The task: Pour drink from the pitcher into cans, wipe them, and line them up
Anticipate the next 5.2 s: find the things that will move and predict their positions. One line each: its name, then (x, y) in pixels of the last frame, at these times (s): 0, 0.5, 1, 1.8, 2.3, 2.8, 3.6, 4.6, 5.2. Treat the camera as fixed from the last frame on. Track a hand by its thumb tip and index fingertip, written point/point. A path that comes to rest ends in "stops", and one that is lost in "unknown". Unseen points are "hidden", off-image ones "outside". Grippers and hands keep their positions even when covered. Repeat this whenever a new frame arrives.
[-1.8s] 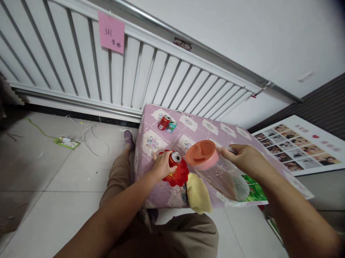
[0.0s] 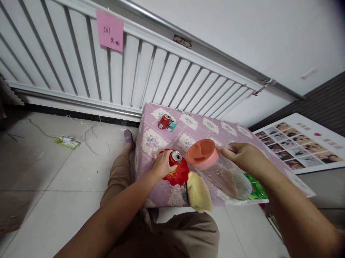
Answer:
clear pitcher with orange lid: (218, 169) (218, 169) (217, 169) (215, 171) (222, 166) (238, 159) (246, 163) (219, 147) (220, 149)
right hand: (213, 145)/(235, 158) (212, 145)/(233, 157) (211, 144)/(233, 156) (212, 150)/(228, 161) (227, 150)/(228, 161) (246, 155)/(244, 168) (252, 161)/(247, 172) (223, 156)/(217, 154) (195, 183)/(202, 176)

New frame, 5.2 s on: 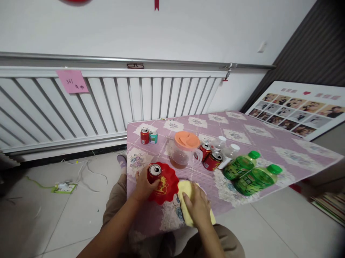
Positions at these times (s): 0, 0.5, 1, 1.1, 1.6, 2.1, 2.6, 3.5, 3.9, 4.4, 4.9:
red drink can: (154, 174) (154, 173) (155, 174) (155, 174) (155, 175) (159, 173) (165, 172) (164, 175) (164, 175) (169, 186) (163, 173)
yellow cloth: (190, 201) (191, 200) (181, 186) (170, 182) (166, 179) (171, 184) (176, 187) (177, 187) (177, 186) (183, 192) (175, 187)
left hand: (156, 180)/(152, 166) (156, 180)/(152, 165) (156, 181)/(153, 164) (157, 181)/(154, 165) (158, 182)/(158, 166) (163, 181)/(162, 165) (167, 180)/(165, 162) (167, 186)/(164, 167) (168, 184)/(163, 168) (168, 196)/(169, 174) (168, 185)/(163, 169)
right hand: (185, 192)/(192, 181) (189, 196)/(187, 186) (182, 181)/(182, 170) (171, 176)/(173, 165) (168, 169)/(166, 162) (173, 176)/(174, 165) (180, 178)/(182, 169) (178, 179)/(181, 169) (179, 178)/(183, 168) (184, 178)/(181, 171) (174, 181)/(182, 169)

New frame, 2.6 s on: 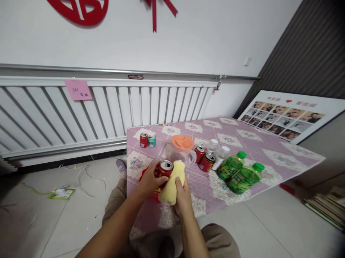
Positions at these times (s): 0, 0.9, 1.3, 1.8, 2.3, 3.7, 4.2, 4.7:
red drink can: (163, 171) (162, 173) (162, 173) (166, 182) (161, 172) (154, 169) (151, 170) (162, 176)
yellow cloth: (173, 182) (174, 182) (173, 181) (179, 185) (172, 180) (179, 202) (190, 187) (194, 193)
left hand: (165, 177)/(163, 161) (165, 183)/(162, 167) (165, 181)/(161, 167) (166, 190)/(167, 173) (165, 182)/(161, 169) (155, 172)/(150, 164) (152, 173)/(147, 165) (163, 182)/(158, 168)
right hand: (177, 175)/(178, 168) (175, 175)/(177, 168) (176, 175)/(179, 168) (180, 175)/(177, 169) (171, 177)/(178, 168) (183, 189)/(173, 188) (188, 187)/(192, 176) (173, 188)/(176, 173)

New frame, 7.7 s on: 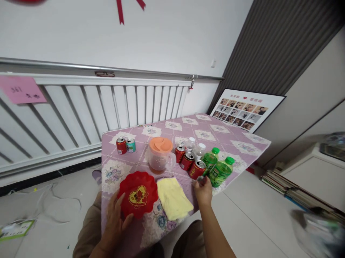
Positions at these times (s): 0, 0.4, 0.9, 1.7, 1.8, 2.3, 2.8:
left hand: (130, 210)/(124, 194) (130, 208)/(123, 193) (127, 206)/(120, 192) (123, 149)/(114, 143) (124, 148)/(116, 142) (126, 148)/(119, 144) (126, 150)/(122, 145)

